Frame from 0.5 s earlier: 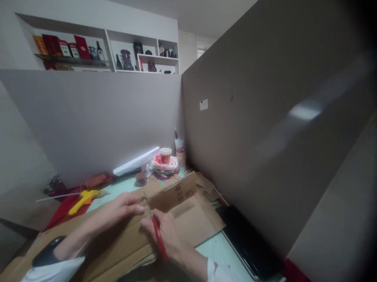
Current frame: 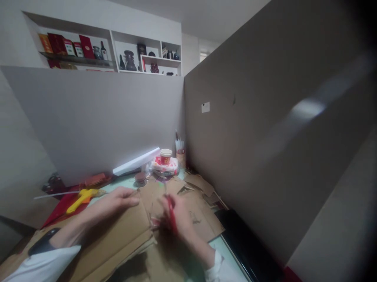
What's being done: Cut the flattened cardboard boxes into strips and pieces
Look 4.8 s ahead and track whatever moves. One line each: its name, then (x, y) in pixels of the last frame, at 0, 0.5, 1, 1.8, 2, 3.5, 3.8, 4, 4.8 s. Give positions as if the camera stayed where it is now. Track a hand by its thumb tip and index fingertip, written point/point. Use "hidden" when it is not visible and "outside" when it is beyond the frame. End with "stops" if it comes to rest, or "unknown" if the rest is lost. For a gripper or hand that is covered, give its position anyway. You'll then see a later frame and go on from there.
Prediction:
red-handled scissors: (170, 208) (182, 196) (191, 186) (175, 200) (172, 203) (184, 190) (185, 190) (180, 192) (188, 188)
creased cardboard piece with ragged end: (112, 243) (153, 221) (168, 222) stops
smooth rectangular cardboard panel: hidden hidden outside outside outside (107, 253) (121, 256) (123, 253) (131, 230)
left hand: (142, 201)/(140, 207) (181, 176)/(182, 176) (144, 193)/(146, 187) (126, 216)/(129, 205) (115, 226)/(113, 218) (120, 217)/(122, 215) (129, 234)/(129, 226) (131, 233)/(123, 228) (137, 196)/(143, 197)

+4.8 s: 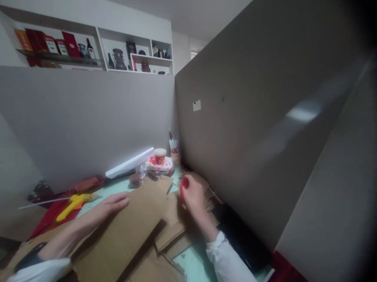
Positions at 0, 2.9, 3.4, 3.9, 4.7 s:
red-handled scissors: (183, 186) (200, 182) (199, 185) (195, 181) (191, 182)
smooth rectangular cardboard panel: (127, 231) (169, 179) (165, 166) (160, 170) (162, 176)
long narrow cardboard strip: (141, 266) (141, 266) (141, 266) (123, 267) (93, 267)
right hand: (184, 183)/(181, 179) (197, 173)/(198, 172) (194, 172)/(193, 175) (185, 176)/(189, 174) (186, 175)/(187, 174)

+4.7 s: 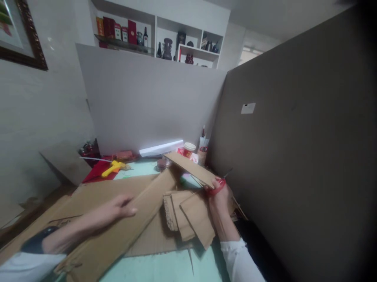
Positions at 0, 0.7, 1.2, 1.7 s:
red-handled scissors: (219, 186) (205, 186) (202, 188) (196, 190)
smooth rectangular cardboard panel: (191, 169) (153, 215) (151, 222) (146, 227)
long narrow cardboard strip: (131, 222) (149, 183) (171, 178) (171, 182)
left hand: (138, 208)/(143, 203) (139, 185)/(148, 182) (144, 192)/(150, 188) (148, 203)/(155, 190)
right hand: (215, 177)/(215, 176) (191, 189)/(197, 176) (188, 188)/(196, 178) (184, 191)/(193, 177)

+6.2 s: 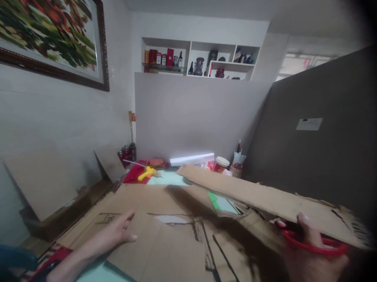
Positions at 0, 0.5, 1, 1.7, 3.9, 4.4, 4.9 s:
red-handled scissors: hidden (292, 233) (295, 232) (300, 237) (250, 222) (259, 229) (271, 234)
long narrow cardboard strip: hidden (244, 199) (239, 196) (240, 191) (186, 196) hidden hidden
large flattened box with red print: (141, 205) (141, 205) (147, 203) (156, 200) (123, 224) (212, 249) (224, 221)
wide creased cardboard strip: hidden hidden hidden hidden (129, 188) (180, 199) (191, 193)
left hand: (139, 237)/(146, 216) (151, 204)/(157, 192) unknown

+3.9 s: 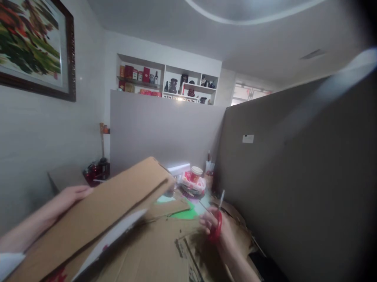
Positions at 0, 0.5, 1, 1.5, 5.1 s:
red-handled scissors: (217, 220) (225, 225) (232, 226) (238, 225) (253, 230)
smooth rectangular cardboard panel: (150, 259) (150, 259) hidden hidden (118, 281)
large flattened box with red print: (103, 247) (160, 245) (168, 229) (177, 227) hidden
wide creased cardboard strip: (103, 211) (160, 214) (170, 205) (164, 175) (191, 236)
left hand: (96, 186)/(97, 193) (157, 198)/(156, 195) (165, 236)/(167, 200) (142, 189)/(145, 181) (78, 235)/(79, 226)
right hand: (204, 212)/(208, 211) (212, 214)/(213, 219) (218, 212)/(221, 217) (226, 210)/(228, 221) (231, 214)/(230, 211)

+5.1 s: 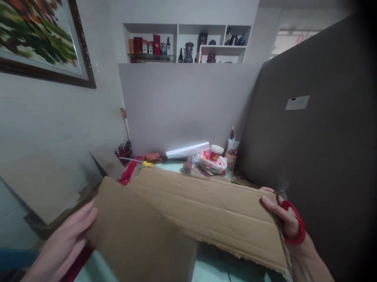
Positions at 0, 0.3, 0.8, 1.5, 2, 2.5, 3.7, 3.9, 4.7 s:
red-handled scissors: (291, 216) (289, 216) (282, 213) (279, 211) (279, 211) (288, 217) (222, 214) (222, 214) (233, 212)
smooth rectangular cardboard panel: (141, 239) (153, 208) (155, 209) (159, 222) (149, 215) (147, 185) (170, 196) (170, 197) (177, 197)
wide creased cardboard strip: (209, 211) (209, 219) (207, 222) (209, 218) (202, 220) (201, 177) (221, 187) (218, 187) (228, 188)
left hand: (103, 200)/(108, 193) (124, 188)/(126, 184) (129, 193)/(127, 196) (131, 197)/(127, 194) (128, 196)/(129, 191) (122, 185)/(119, 186) (129, 194)/(126, 184) (128, 196)/(126, 185) (131, 197)/(127, 184)
right hand: (260, 196)/(259, 193) (261, 197)/(259, 193) (258, 195)/(256, 192) (255, 195)/(253, 192) (255, 194)/(254, 191) (264, 194)/(270, 199) (211, 201)/(214, 203) (211, 202)/(214, 202) (219, 204)/(224, 205)

